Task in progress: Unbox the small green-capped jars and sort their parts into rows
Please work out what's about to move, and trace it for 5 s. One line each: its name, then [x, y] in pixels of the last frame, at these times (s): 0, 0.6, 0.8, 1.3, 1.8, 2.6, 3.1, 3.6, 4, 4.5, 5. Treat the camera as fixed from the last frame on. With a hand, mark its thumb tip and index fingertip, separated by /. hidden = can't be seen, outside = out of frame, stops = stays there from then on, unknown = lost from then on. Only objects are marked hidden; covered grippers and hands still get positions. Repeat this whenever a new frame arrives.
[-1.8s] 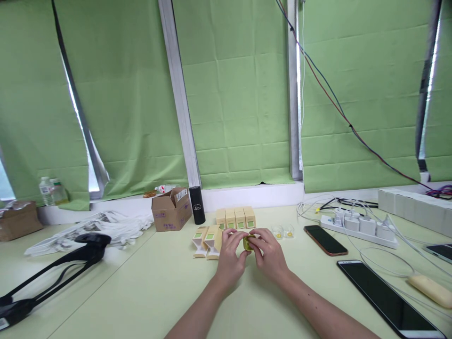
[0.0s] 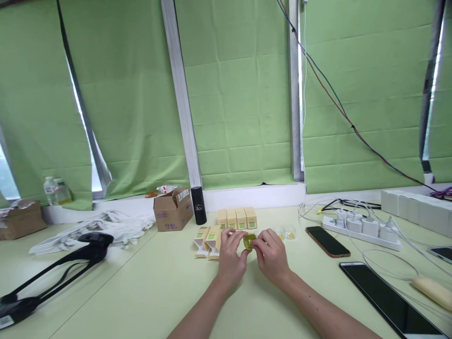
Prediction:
green square jar cap: [249, 242] [244, 238] [243, 237] [237, 232] [231, 229] [229, 229] [229, 229] [229, 230] [227, 227] [237, 230] [240, 235]
small yellow insert: hidden [251, 242] [253, 241] [259, 235] [253, 234] [249, 239] stops
left hand: [246, 248]/[249, 235] [242, 245]/[242, 232] [241, 244]/[241, 230] [239, 239]/[233, 227] [233, 235]/[227, 226] [232, 233]/[226, 226] [232, 231]/[226, 229] [225, 229]/[229, 234] [226, 228]/[226, 232] [235, 238]/[237, 237] [240, 241]/[239, 242]
right hand: [257, 242]/[253, 248] [256, 242]/[253, 246] [258, 239]/[253, 242] [261, 229]/[261, 232] [255, 234]/[252, 237] [251, 242]/[249, 242] [254, 239]/[250, 240] [252, 272]/[248, 276] stops

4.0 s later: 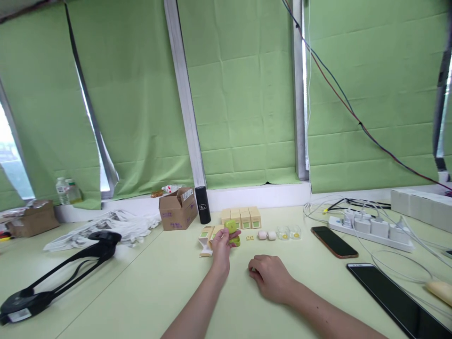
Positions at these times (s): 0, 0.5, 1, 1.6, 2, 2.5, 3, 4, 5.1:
green square jar cap: [231, 226] [241, 230] [244, 234] [243, 234] [243, 235] hidden hidden [243, 236] [243, 236]
left hand: [230, 227]/[231, 232] [240, 237]/[241, 237] [244, 240]/[243, 241] [243, 240]/[242, 239] [242, 242]/[242, 233] [252, 239]/[252, 237] [249, 240]/[250, 239] [238, 243]/[243, 230] [228, 244]/[234, 232]

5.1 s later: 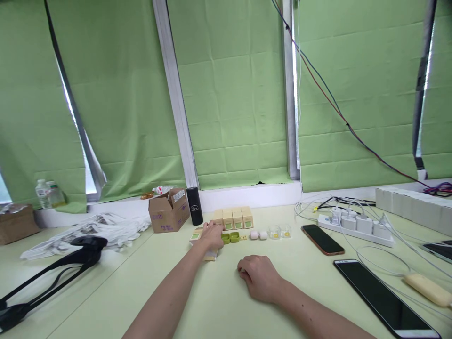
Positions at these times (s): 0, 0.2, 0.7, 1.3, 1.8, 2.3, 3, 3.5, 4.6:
small beige carton with green label: [247, 218] [247, 218] [247, 218] [247, 218] [247, 218] [247, 218] [247, 218] [248, 219] [249, 255]
left hand: [220, 245]/[225, 234] [220, 243]/[223, 237] [222, 246]/[226, 235] [233, 245]/[232, 237] [232, 238]/[231, 226] [236, 264]/[243, 264] [235, 264]/[243, 263] [235, 266]/[242, 263] [239, 257]/[244, 246]
right hand: [246, 275]/[243, 276] [246, 275]/[243, 276] [247, 275]/[243, 276] [246, 275]/[242, 276] [246, 275]/[243, 276] [249, 262]/[243, 260] [254, 223]/[249, 213] [255, 224]/[249, 217] [259, 264]/[255, 241]

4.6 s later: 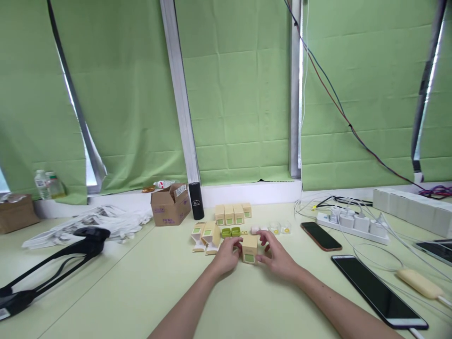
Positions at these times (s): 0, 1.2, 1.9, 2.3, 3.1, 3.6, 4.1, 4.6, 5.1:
small beige carton with green label: [249, 249] [252, 247] [250, 240] stops
left hand: [241, 250]/[245, 240] [247, 257]/[242, 242] [248, 250]/[248, 236] [247, 248]/[250, 240] [247, 247]/[252, 234] [241, 247]/[248, 238] [243, 250]/[250, 230] [243, 248]/[248, 227] [242, 248]/[246, 226]
right hand: [260, 257]/[256, 236] [264, 244]/[259, 237] [261, 242]/[259, 231] [260, 248]/[259, 230] [263, 244]/[260, 229] [269, 235]/[264, 225] [270, 246]/[252, 240] [272, 234]/[263, 224] [265, 241]/[256, 239]

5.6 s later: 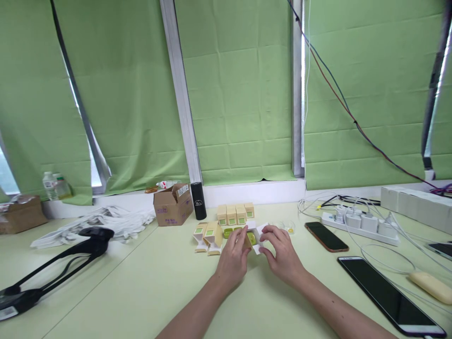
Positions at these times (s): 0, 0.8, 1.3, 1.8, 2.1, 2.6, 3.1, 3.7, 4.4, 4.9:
small beige carton with green label: [252, 239] [254, 243] [251, 241] [246, 232] [238, 230] [234, 230] [238, 228] [249, 237] [256, 229] [252, 220]
small clear jar with green cap: [251, 238] [257, 238] [261, 238] [270, 235] [266, 242] [261, 256] stops
left hand: [245, 248]/[248, 227] [252, 252]/[260, 233] [248, 248]/[254, 229] [243, 242]/[244, 222] [237, 233]/[230, 218] [230, 228]/[231, 222] [232, 229]/[235, 225] [242, 234]/[247, 231] [248, 242]/[247, 223] [249, 231]/[246, 218]
right hand: [265, 246]/[261, 243] [263, 241]/[263, 246] [267, 233]/[267, 238] [277, 225]/[277, 231] [269, 231]/[271, 237] [262, 244]/[263, 250] [261, 247]/[260, 247] [258, 242]/[255, 237] [264, 230]/[260, 228] [258, 221]/[257, 222]

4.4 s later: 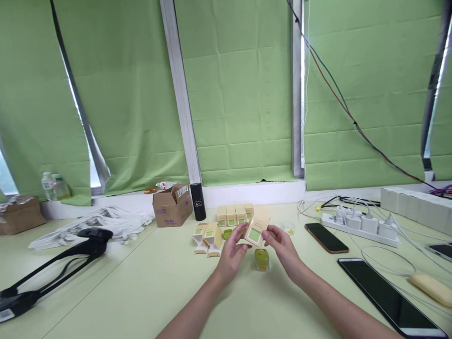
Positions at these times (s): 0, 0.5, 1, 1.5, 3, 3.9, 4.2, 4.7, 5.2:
small beige carton with green label: [256, 231] [252, 222] [249, 216] [249, 221] [253, 224] [254, 227] [252, 226] [249, 225] [258, 230]
left hand: [248, 244]/[247, 224] [249, 233]/[246, 219] [249, 224]/[245, 214] [247, 235]/[243, 218] [249, 230]/[243, 219] [239, 224]/[243, 227] [247, 228]/[246, 227] [239, 230]/[243, 229] [242, 233]/[249, 235]
right hand: [264, 231]/[260, 230] [257, 222]/[257, 224] [255, 217]/[255, 218] [256, 218]/[254, 222] [256, 219]/[251, 224] [256, 222]/[255, 224] [254, 221]/[253, 225] [272, 217]/[265, 226] [266, 230]/[264, 236]

